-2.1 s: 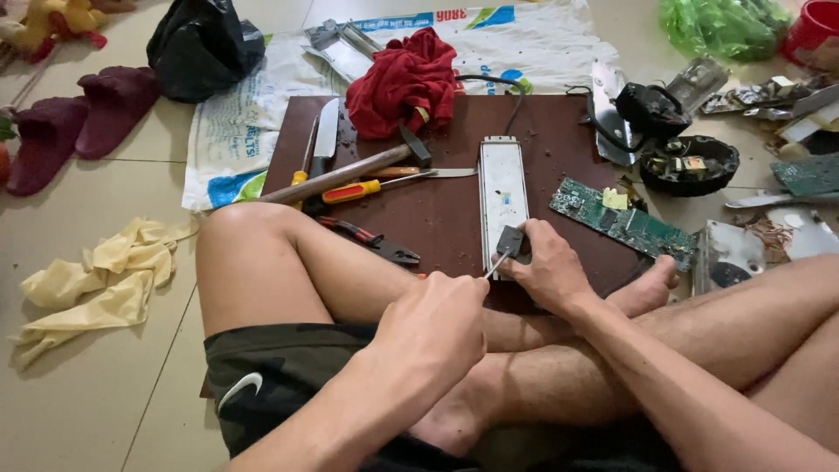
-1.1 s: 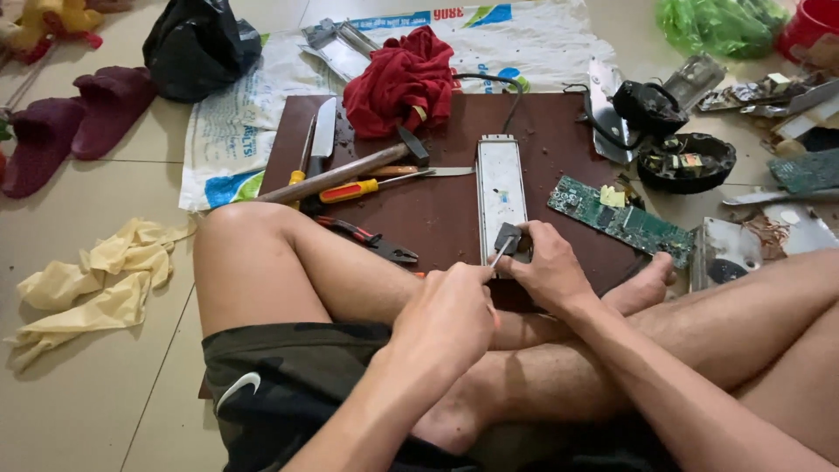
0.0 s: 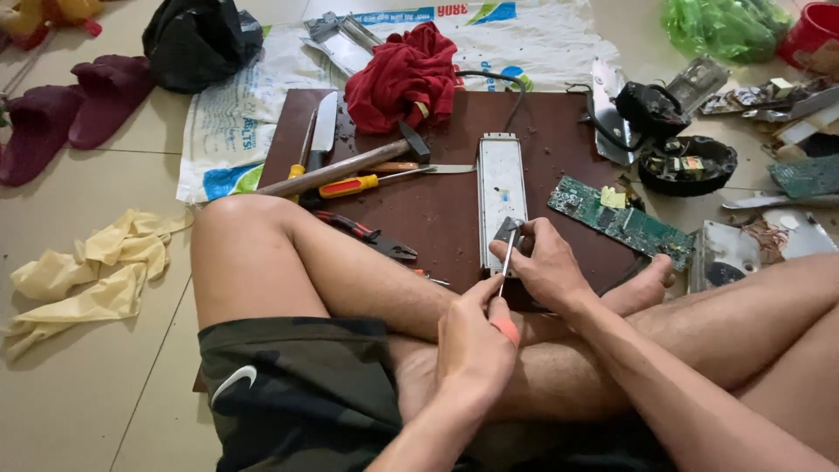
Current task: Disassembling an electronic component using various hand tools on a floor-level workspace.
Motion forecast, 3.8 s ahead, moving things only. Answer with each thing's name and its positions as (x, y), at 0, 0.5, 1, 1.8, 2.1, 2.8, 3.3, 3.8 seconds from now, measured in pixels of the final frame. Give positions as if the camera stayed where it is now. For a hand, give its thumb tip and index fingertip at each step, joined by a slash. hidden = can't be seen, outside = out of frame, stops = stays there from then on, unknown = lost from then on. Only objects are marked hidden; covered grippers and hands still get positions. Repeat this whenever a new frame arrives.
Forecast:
blue-handled flathead screwdriver: (502, 283) (462, 238) (472, 267) (488, 267) (493, 267) (466, 267) (464, 271) (466, 279)
left hand: (495, 309)/(501, 282) (481, 245)/(475, 253) (463, 288)/(481, 296) (482, 289)/(479, 292) (489, 325)/(482, 326) (467, 276)/(481, 259) (460, 287)/(479, 269) (459, 294)/(476, 277)

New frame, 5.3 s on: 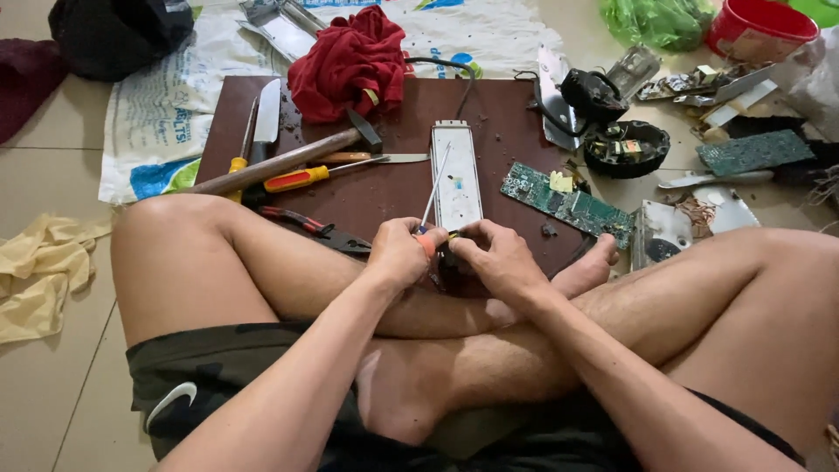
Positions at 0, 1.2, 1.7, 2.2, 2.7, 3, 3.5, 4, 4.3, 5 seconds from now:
left hand: (448, 237)/(442, 241) (463, 241)/(448, 250) (448, 231)/(439, 245) (452, 220)/(440, 235) (439, 214)/(433, 235) (446, 217)/(436, 237) (439, 217)/(433, 239) (450, 219)/(440, 242) (441, 211)/(431, 237) (457, 229)/(445, 250)
right hand: (450, 243)/(457, 237) (467, 215)/(462, 235) (467, 216)/(462, 243) (460, 227)/(458, 241) (456, 232)/(453, 242) (454, 234)/(453, 241) (460, 228)/(455, 241) (461, 225)/(462, 239) (471, 218)/(462, 232) (459, 220)/(455, 241)

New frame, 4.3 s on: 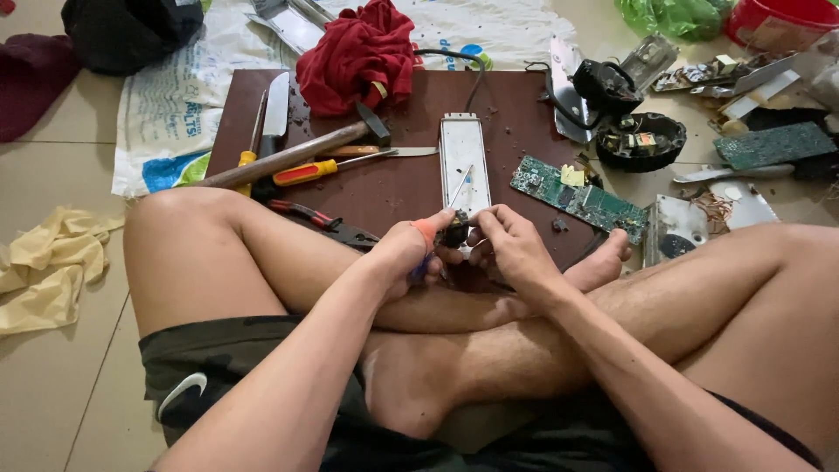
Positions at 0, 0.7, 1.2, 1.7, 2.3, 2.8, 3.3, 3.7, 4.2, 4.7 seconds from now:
blue-handled flathead screwdriver: (438, 229) (443, 219) (446, 220) (449, 215) (451, 224) (448, 229) (441, 228) (435, 233) (430, 227) (431, 222)
left hand: (451, 207)/(440, 232) (467, 225)/(454, 247) (459, 226)/(455, 249) (462, 222)/(456, 243) (464, 224)/(458, 242) (464, 221)/(458, 239) (463, 218)/(457, 234) (453, 217)/(450, 231) (441, 209)/(444, 227) (443, 209)/(443, 227)
right hand: (482, 214)/(472, 228) (469, 216)/(464, 237) (473, 221)/(468, 251) (470, 212)/(466, 256) (478, 206)/(466, 242) (480, 200)/(466, 249) (468, 219)/(462, 236) (484, 214)/(475, 229) (487, 225)/(479, 232) (507, 224)/(508, 222)

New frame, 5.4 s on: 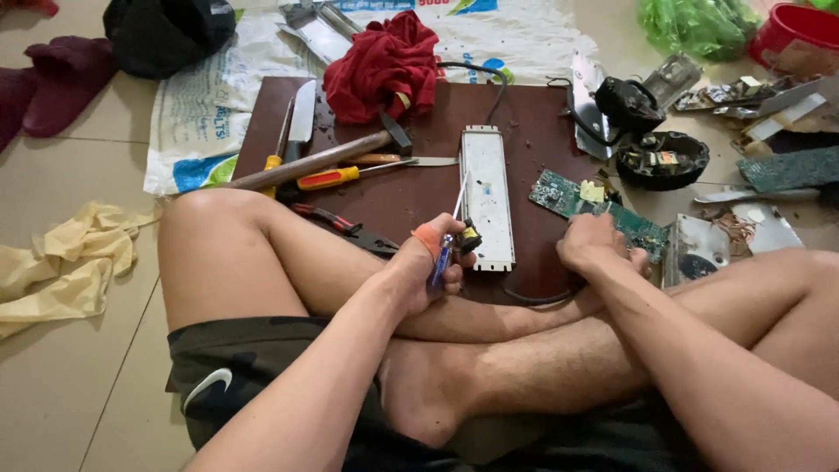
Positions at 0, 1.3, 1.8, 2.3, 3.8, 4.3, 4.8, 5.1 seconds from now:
blue-handled flathead screwdriver: (450, 233) (464, 250) (463, 246) (465, 245) (460, 266) (458, 273) (458, 274) (408, 270)
small black and yellow transformer: (468, 237) (480, 253) (478, 244) (483, 246) (487, 233) (492, 231) (498, 240) (502, 238)
left hand: (460, 229)/(456, 247) (483, 228)/(477, 256) (472, 217)/(472, 251) (471, 228)/(473, 258) (447, 286)/(461, 294) (441, 300)/(460, 279) (437, 309)/(462, 280) (394, 291)/(414, 269)
right hand: (565, 244)/(573, 234) (491, 231)/(490, 256) (498, 238)/(487, 248) (490, 250)/(494, 228) (481, 248)/(498, 224) (488, 247)/(506, 231) (485, 252)/(509, 234) (492, 250)/(518, 235)

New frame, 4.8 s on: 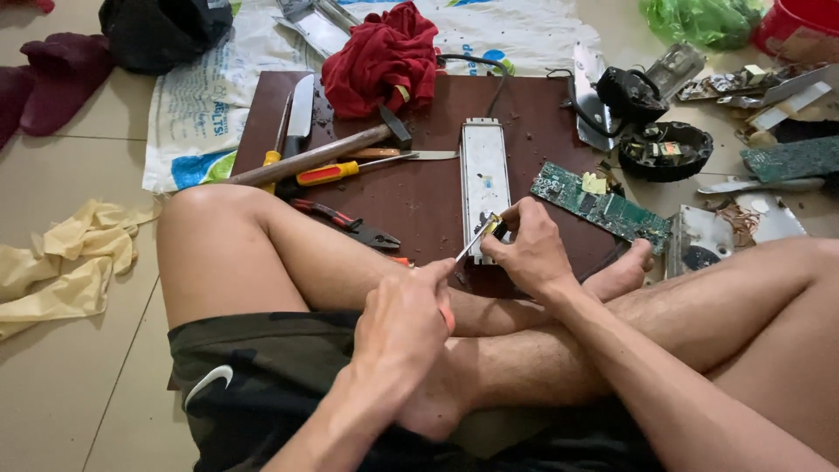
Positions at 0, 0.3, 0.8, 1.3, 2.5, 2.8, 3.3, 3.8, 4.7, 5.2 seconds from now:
blue-handled flathead screwdriver: (455, 261) (405, 257) (444, 254) (491, 228) (446, 232) (462, 229) (485, 213) hidden hidden hidden
small black and yellow transformer: (496, 227) (500, 225) (493, 224) (497, 223) (496, 218) (498, 219) (496, 219) (503, 221) (499, 211) (511, 206)
left hand: (434, 295)/(459, 267) (391, 278)/(411, 256) (429, 286)/(440, 284) (469, 246)/(456, 257) (426, 242)/(444, 252) (438, 241)/(456, 247) (458, 222)/(456, 235) (461, 231)/(466, 245) (457, 244)/(460, 252) (467, 243)/(473, 247)
right hand: (483, 239)/(507, 221) (490, 237)/(516, 222) (484, 239)/(500, 218) (490, 238)/(503, 218) (493, 234)/(505, 204) (489, 233)/(505, 207) (489, 234)/(497, 209) (489, 232)/(490, 207) (488, 226)/(505, 204) (496, 210)/(518, 203)

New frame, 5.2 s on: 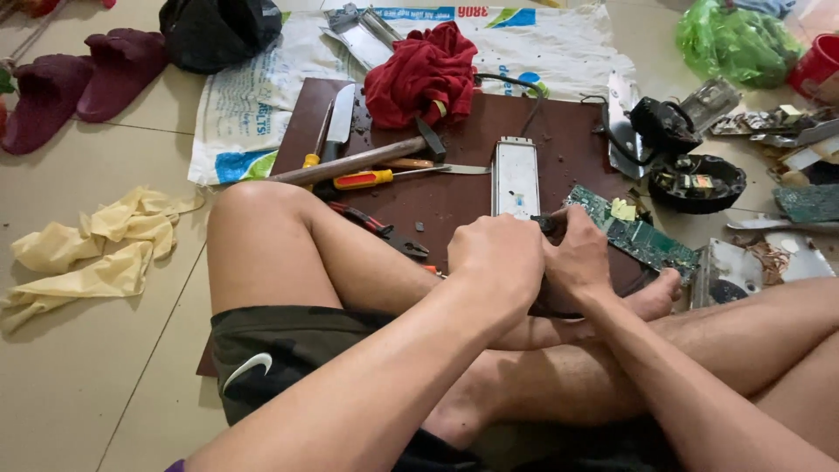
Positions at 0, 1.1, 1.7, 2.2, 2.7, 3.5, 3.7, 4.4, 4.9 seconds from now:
blue-handled flathead screwdriver: hidden (502, 241) (530, 240) (551, 239) (631, 155) (563, 140) (557, 138) (554, 147) (551, 154)
small black and yellow transformer: (547, 224) (531, 236) (535, 242) (538, 247) (528, 230) stops
wooden-handled hammer: (355, 161) (355, 161) (355, 161) (355, 161) (350, 157) (371, 142) (400, 154) (443, 205) (434, 232)
left hand: (509, 257)/(513, 261) (480, 253)/(486, 264) (537, 224)/(532, 241) (570, 199)/(562, 201) (400, 158)/(385, 157) (392, 146)/(380, 152) (422, 164)/(397, 174) (456, 200)/(463, 257) (458, 183)/(469, 235)
right hand: (532, 227)/(553, 221) (538, 246)/(532, 225) (551, 235)/(539, 214) (532, 239)/(540, 250) (542, 204)/(539, 200) (523, 207)/(524, 204) (521, 200)/(520, 207) (522, 207)/(527, 216) (523, 216)/(530, 218)

